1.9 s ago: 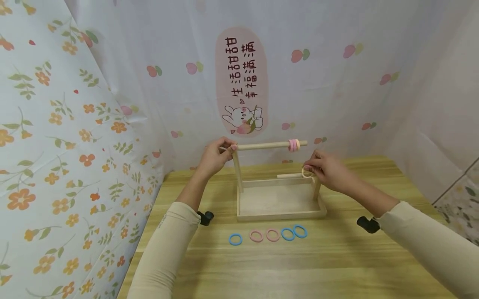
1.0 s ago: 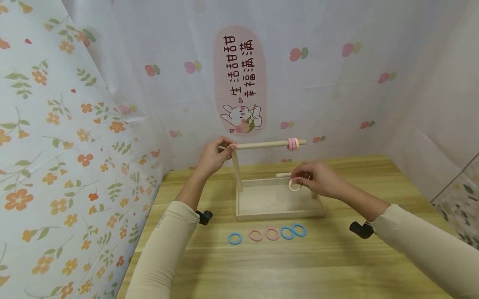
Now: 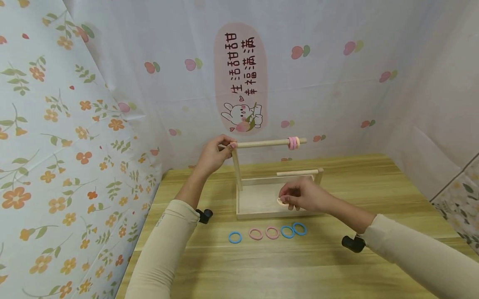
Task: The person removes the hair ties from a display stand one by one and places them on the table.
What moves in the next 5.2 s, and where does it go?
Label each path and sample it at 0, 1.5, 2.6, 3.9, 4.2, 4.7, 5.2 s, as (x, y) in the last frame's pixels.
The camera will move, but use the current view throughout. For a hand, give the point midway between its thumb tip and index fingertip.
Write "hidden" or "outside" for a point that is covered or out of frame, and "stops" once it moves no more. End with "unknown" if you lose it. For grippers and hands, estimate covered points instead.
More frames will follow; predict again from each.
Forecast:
cream hair tie: (283, 199) (274, 230) (259, 239) (237, 261) (237, 263) stops
right hand: (284, 202) (276, 227) (260, 237) (238, 256) (238, 260) (238, 261) (243, 249)

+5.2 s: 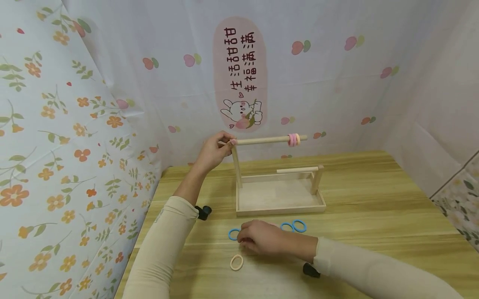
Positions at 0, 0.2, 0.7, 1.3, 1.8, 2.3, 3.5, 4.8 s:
right hand: (243, 246) (246, 240) (256, 216) (267, 191) (276, 177) (285, 162) (300, 140) (308, 138)

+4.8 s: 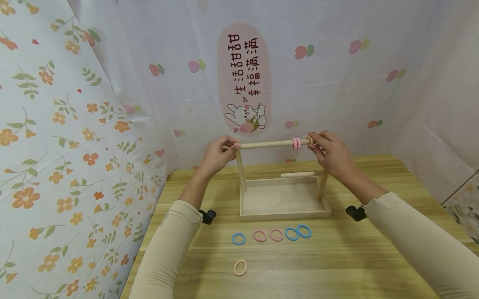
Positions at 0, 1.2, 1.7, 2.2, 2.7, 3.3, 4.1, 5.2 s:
cream hair tie: (310, 142) (316, 147) (314, 155) (306, 165) (300, 175) (290, 190) (280, 214) (265, 249)
right hand: (312, 141) (323, 143) (320, 153) (312, 163) (305, 172) (293, 189) (281, 212) (267, 245)

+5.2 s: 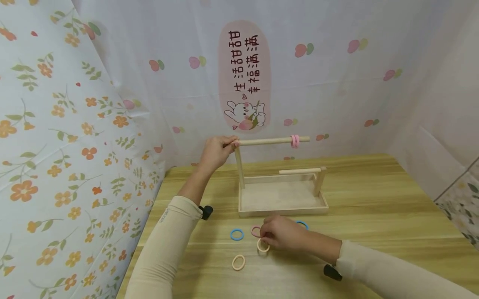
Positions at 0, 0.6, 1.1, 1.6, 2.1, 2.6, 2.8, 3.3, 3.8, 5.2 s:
cream hair tie: (263, 245) (260, 257) stops
right hand: (265, 242) (261, 253) (261, 254) (262, 243) (270, 212) (278, 191) (281, 186) (292, 169) (301, 158) (297, 144)

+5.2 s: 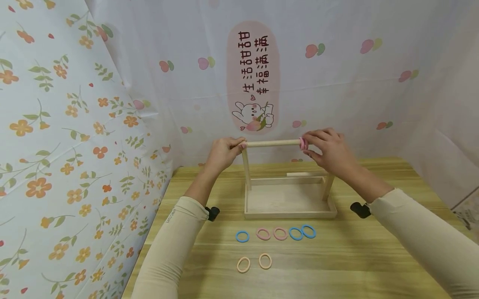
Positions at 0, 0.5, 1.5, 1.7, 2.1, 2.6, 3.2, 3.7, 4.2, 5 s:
pink hair tie: (305, 145) (306, 143) (314, 141) (315, 141) (319, 141) (324, 142) (327, 144) (324, 150) (320, 154) (315, 165)
right hand: (306, 146) (307, 144) (315, 142) (316, 142) (319, 142) (323, 142) (327, 145) (329, 151) (325, 154) (319, 162)

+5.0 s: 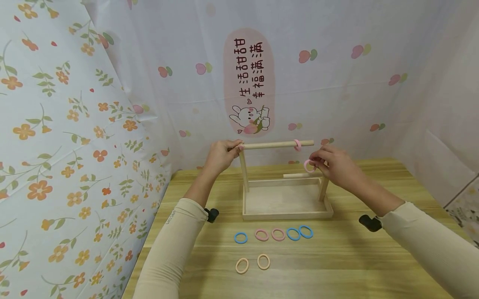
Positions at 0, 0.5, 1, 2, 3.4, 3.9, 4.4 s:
pink hair tie: (310, 166) (309, 167) (307, 173) (297, 187) (286, 223) (285, 236) (283, 248)
right hand: (314, 163) (313, 165) (310, 169) (300, 186) (287, 224) (285, 234) (282, 245)

